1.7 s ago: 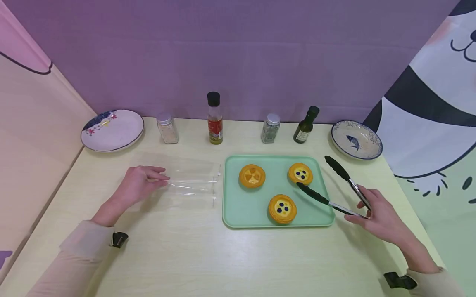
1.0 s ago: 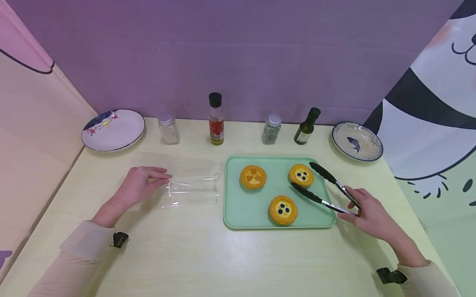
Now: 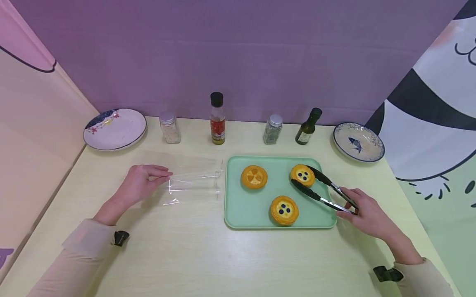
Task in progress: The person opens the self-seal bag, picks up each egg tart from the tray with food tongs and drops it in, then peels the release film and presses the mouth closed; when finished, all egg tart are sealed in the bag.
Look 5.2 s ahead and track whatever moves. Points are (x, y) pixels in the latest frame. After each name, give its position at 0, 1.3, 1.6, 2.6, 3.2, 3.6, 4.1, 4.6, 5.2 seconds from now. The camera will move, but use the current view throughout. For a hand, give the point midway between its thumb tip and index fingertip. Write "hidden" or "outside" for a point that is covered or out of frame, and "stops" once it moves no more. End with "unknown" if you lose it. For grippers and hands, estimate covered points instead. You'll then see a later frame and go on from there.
metal food tongs with black tips: (329, 194) (312, 175) (288, 175) (251, 174) (252, 179) (250, 179) (246, 175) (231, 174) (228, 174)
egg tart with three blueberries: (302, 176) (282, 157) (255, 159) (223, 167) (223, 175) (221, 176) (217, 174) (203, 175) (200, 177)
right hand: (328, 199) (313, 182) (289, 181) (258, 178) (257, 182) (255, 180) (250, 177) (236, 175) (233, 174)

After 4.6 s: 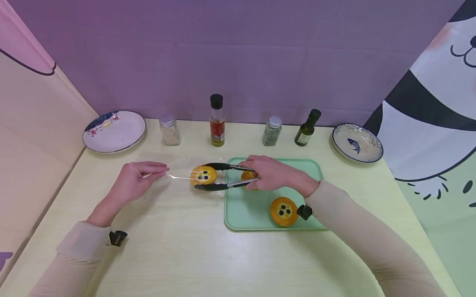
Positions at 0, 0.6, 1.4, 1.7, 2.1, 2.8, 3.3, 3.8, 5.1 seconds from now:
metal food tongs with black tips: (231, 176) (228, 176) (210, 178) (203, 174) (199, 177) (191, 175) (189, 174) (187, 173) (217, 175)
egg tart with three blueberries: (203, 177) (200, 178) (182, 179) (175, 175) (171, 178) (162, 175) (159, 174) (156, 174) (152, 176)
right hand: (236, 176) (233, 175) (216, 176) (209, 174) (204, 175) (196, 174) (193, 174) (189, 175) (222, 174)

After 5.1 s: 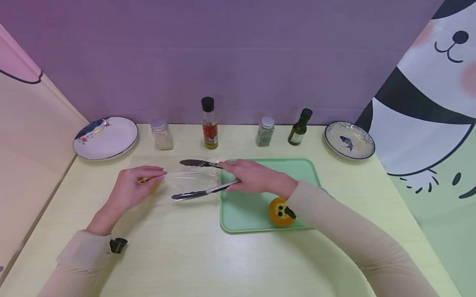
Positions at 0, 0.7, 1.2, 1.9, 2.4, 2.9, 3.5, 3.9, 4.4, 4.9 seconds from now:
metal food tongs with black tips: (211, 177) (252, 174) (296, 187) (319, 214) (317, 217) (315, 214) (295, 188) (261, 175) (242, 174) (238, 171)
egg tart with three blueberries: (282, 212) (282, 212) (282, 212) (282, 212) (282, 212) (284, 209) (264, 184) (232, 175) (216, 176) (211, 174)
right hand: (216, 177) (259, 175) (299, 192) (322, 217) (321, 220) (321, 218) (301, 192) (266, 177) (247, 174) (242, 170)

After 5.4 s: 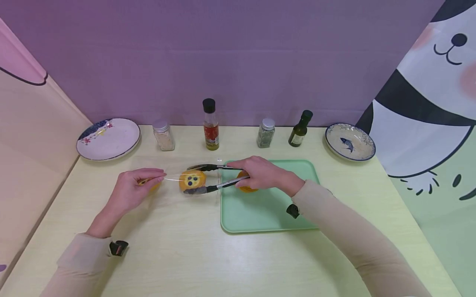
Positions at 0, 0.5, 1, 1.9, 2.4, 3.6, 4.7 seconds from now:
metal food tongs with black tips: (219, 177) (202, 178) (195, 178) (207, 179) (228, 177) (281, 181) (271, 176)
egg tart with three blueberries: (193, 181) (176, 181) (170, 181) stops
egg tart with orange fruit pieces: (248, 181) (248, 181) (248, 181) (248, 181) (248, 181) (248, 181) (241, 173)
right hand: (224, 176) (208, 177) (201, 178) (212, 176) (234, 176) (285, 184) (275, 179)

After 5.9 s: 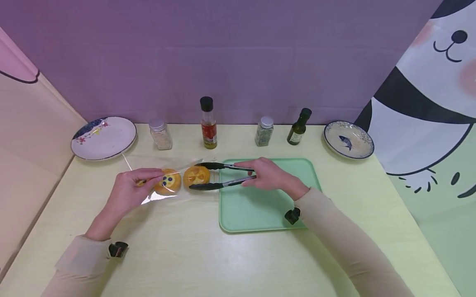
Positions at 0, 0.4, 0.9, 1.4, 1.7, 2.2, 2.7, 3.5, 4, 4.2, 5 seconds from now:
metal food tongs with black tips: (225, 176) (219, 176) (215, 176) (220, 178) (231, 177) (259, 173) (320, 183) (368, 196) (358, 199) stops
egg tart with orange fruit pieces: (196, 177) (190, 178) stops
right hand: (230, 175) (224, 175) (221, 176) (225, 177) (235, 176) (263, 174) (320, 188) (363, 200) (351, 199) (347, 189) (263, 187)

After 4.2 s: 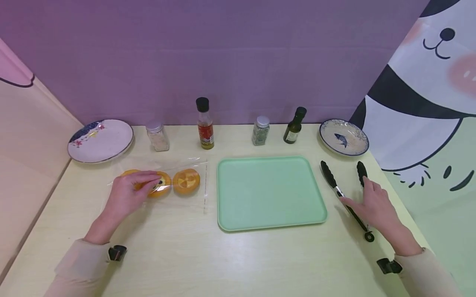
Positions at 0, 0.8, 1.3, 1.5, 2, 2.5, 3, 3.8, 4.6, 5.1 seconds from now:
left hand: (154, 180) (153, 179) (151, 178) (151, 177) (151, 177) (149, 176) (148, 177) (148, 177) (153, 171) (181, 159)
right hand: (342, 186) (260, 185) (215, 205) (206, 206) (194, 209) (184, 204) (182, 197) (181, 192) (180, 197) (179, 204)

